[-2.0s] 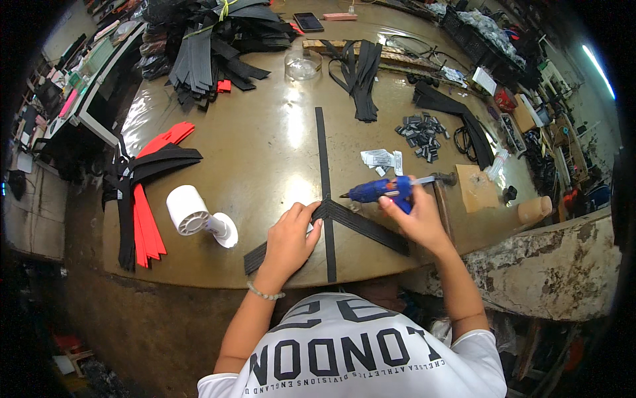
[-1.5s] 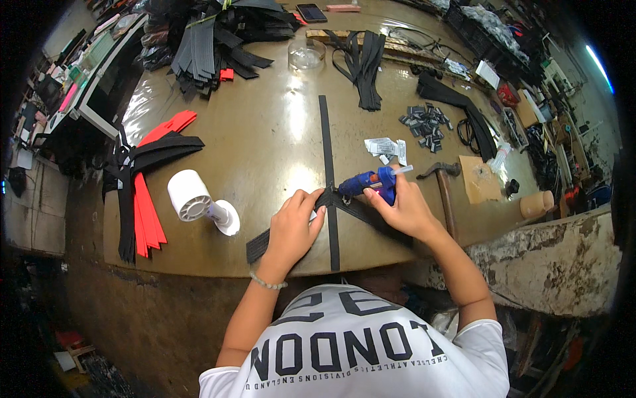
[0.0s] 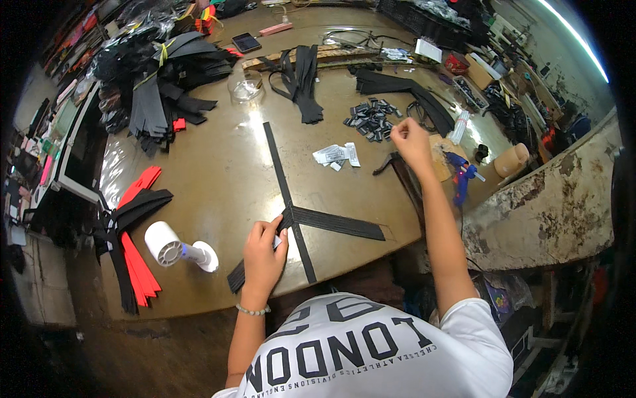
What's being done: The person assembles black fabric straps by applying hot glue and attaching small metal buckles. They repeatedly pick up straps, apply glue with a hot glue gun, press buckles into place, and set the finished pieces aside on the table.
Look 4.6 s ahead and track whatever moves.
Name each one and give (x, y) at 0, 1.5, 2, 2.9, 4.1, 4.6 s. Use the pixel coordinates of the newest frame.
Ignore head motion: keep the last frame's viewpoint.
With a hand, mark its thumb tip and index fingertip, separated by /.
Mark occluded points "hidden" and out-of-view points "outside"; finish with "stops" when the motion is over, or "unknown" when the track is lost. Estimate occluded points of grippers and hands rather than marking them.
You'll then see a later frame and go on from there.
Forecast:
wooden-handled hammer: (403, 179) (403, 179) (403, 179) (403, 179) (401, 184) (414, 188)
small black tag: (394, 130) (292, 226) (294, 225) (292, 225) (294, 224) hidden
left hand: (285, 234)/(282, 220) (291, 228)/(288, 219) (293, 230)/(290, 222) (288, 236)/(285, 224) (295, 239)/(286, 234) (307, 246)/(304, 244)
right hand: (388, 129)/(396, 133) (317, 260)/(305, 251) (293, 212)/(294, 211) (328, 230)/(317, 215) (399, 194)/(408, 184) (296, 225)/(308, 229)

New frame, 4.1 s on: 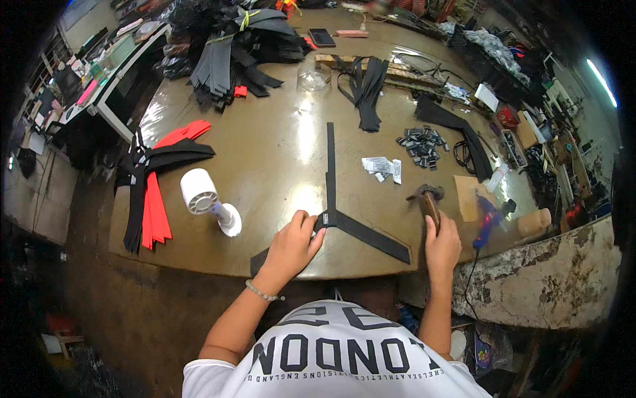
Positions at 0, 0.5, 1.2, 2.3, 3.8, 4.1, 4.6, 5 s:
black Y-shaped strap assembly: (332, 217) (336, 211) (326, 226) (325, 225) (327, 201) stops
left hand: (321, 232)/(314, 225) (334, 241)/(332, 238) (317, 227)/(313, 222) (316, 229)/(324, 218) (314, 225)/(318, 214) (320, 224)/(317, 213) (321, 224)/(317, 210) (328, 227)/(320, 210)
right hand: (428, 220)/(438, 214) (330, 218)/(339, 225) (340, 227)/(321, 212) (334, 252)/(330, 247) outside outside (478, 226)/(499, 225) (483, 215)/(491, 213)

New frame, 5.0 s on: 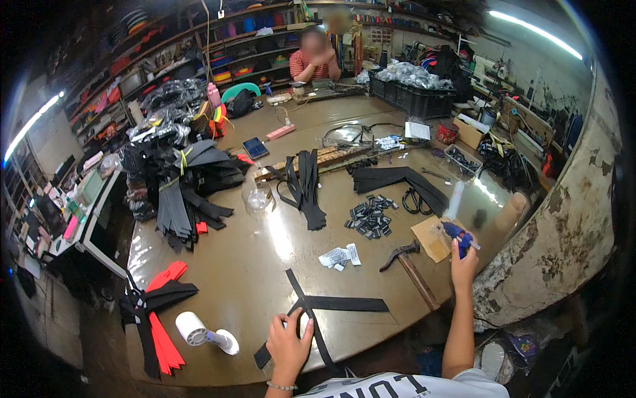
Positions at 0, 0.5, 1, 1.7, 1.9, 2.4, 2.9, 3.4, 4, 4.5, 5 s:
blue hot glue gun: (461, 237) (455, 240) (456, 236) (331, 279) (336, 287) (435, 233) (460, 239) stops
small white printed label: hidden hidden hidden (287, 324) (286, 325) (296, 329) (308, 334) (320, 324) (327, 325) (323, 329) (313, 303)
left hand: (311, 323)/(299, 312) (303, 323)/(296, 313) (298, 324)/(302, 310) (302, 323)/(304, 311) (302, 324)/(304, 310) (297, 322)/(293, 309) (272, 317)/(300, 298) (312, 331)/(314, 327) (322, 332)/(322, 326) (319, 332)/(320, 330) (310, 305)/(303, 311)
right hand: (455, 243)/(463, 235) (450, 245)/(466, 233) (451, 238)/(465, 226) (331, 288)/(336, 263) (337, 296)/(342, 272) (427, 245)/(435, 242) (324, 338)/(317, 322) (329, 318)/(334, 314) (337, 323)/(331, 311) (330, 327)/(325, 325) (316, 304)/(327, 305)

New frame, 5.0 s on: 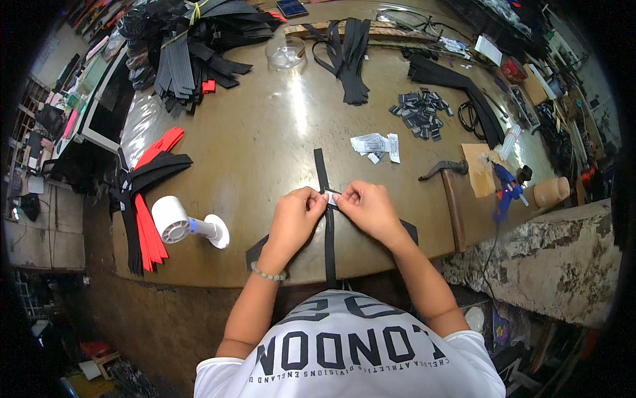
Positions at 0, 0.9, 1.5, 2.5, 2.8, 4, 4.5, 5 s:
black Y-shaped strap assembly: (328, 198) (327, 213) (329, 209) (332, 211) (328, 217) (327, 215) (327, 143) (127, 183)
small white printed label: (331, 197) (333, 213) (334, 210) (337, 216) (336, 219) (336, 219) hidden hidden
left hand: (325, 198)/(315, 202) (315, 225)/(311, 215) (324, 218)/(317, 210) (331, 217)/(331, 200) (316, 217)/(317, 197) (322, 220)/(313, 209) (283, 154)/(278, 144) (124, 186)/(118, 184)
right hand: (334, 198)/(346, 201) (336, 213)/(347, 219) (338, 218)/(348, 214) (359, 243)/(345, 225) (449, 191)/(457, 186) (457, 188)/(468, 187) (451, 188)/(464, 185) (451, 196)/(465, 189)

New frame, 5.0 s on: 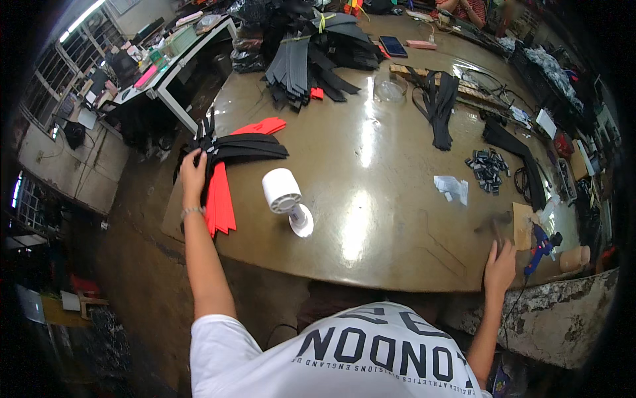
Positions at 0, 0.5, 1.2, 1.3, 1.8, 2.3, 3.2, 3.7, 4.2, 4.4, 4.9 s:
long narrow black strap: hidden hidden hidden hidden hidden hidden (421, 112) (412, 202) (403, 220) (398, 212) (405, 204)
left hand: (203, 151)/(196, 146) (338, 308)/(336, 305) (364, 288)/(362, 283) (363, 289)/(361, 283) (356, 291)/(354, 285) (343, 296)/(341, 289) (291, 316)/(291, 307) (397, 233)/(399, 238) (391, 276)/(384, 275) (390, 280)/(387, 274) (390, 293)/(396, 278)
right hand: (496, 244)/(508, 241) (418, 353)/(418, 354) (402, 347)/(402, 348) (404, 348)/(403, 349) (410, 345)/(410, 348) (410, 342)/(411, 345) (424, 112)/(427, 116) (407, 250)/(405, 242) (409, 159)/(414, 163) (399, 146)/(404, 144) (443, 227)/(444, 230)

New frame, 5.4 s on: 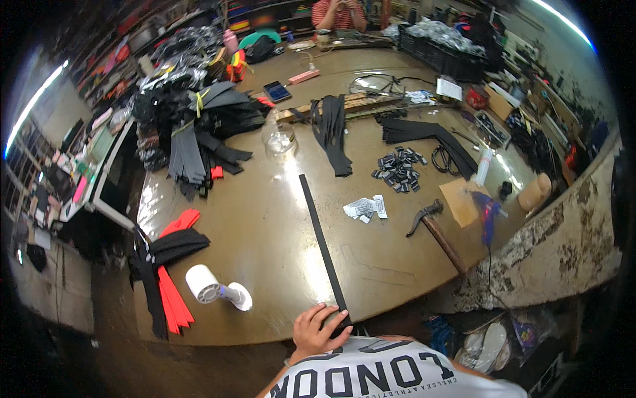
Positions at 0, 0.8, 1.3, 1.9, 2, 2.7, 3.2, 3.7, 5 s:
blue hot glue gun: (489, 210) (489, 210) (489, 210) (486, 205) (487, 206) (487, 210) (487, 210) (488, 202) (449, 196)
right hand: (374, 340)/(372, 341) (354, 341)/(348, 343) (507, 249)/(493, 251) (480, 208)/(494, 198) (481, 210)/(493, 203) (335, 265)/(329, 243) (335, 259)/(327, 242) (481, 207)/(493, 201) (444, 208)/(450, 204)

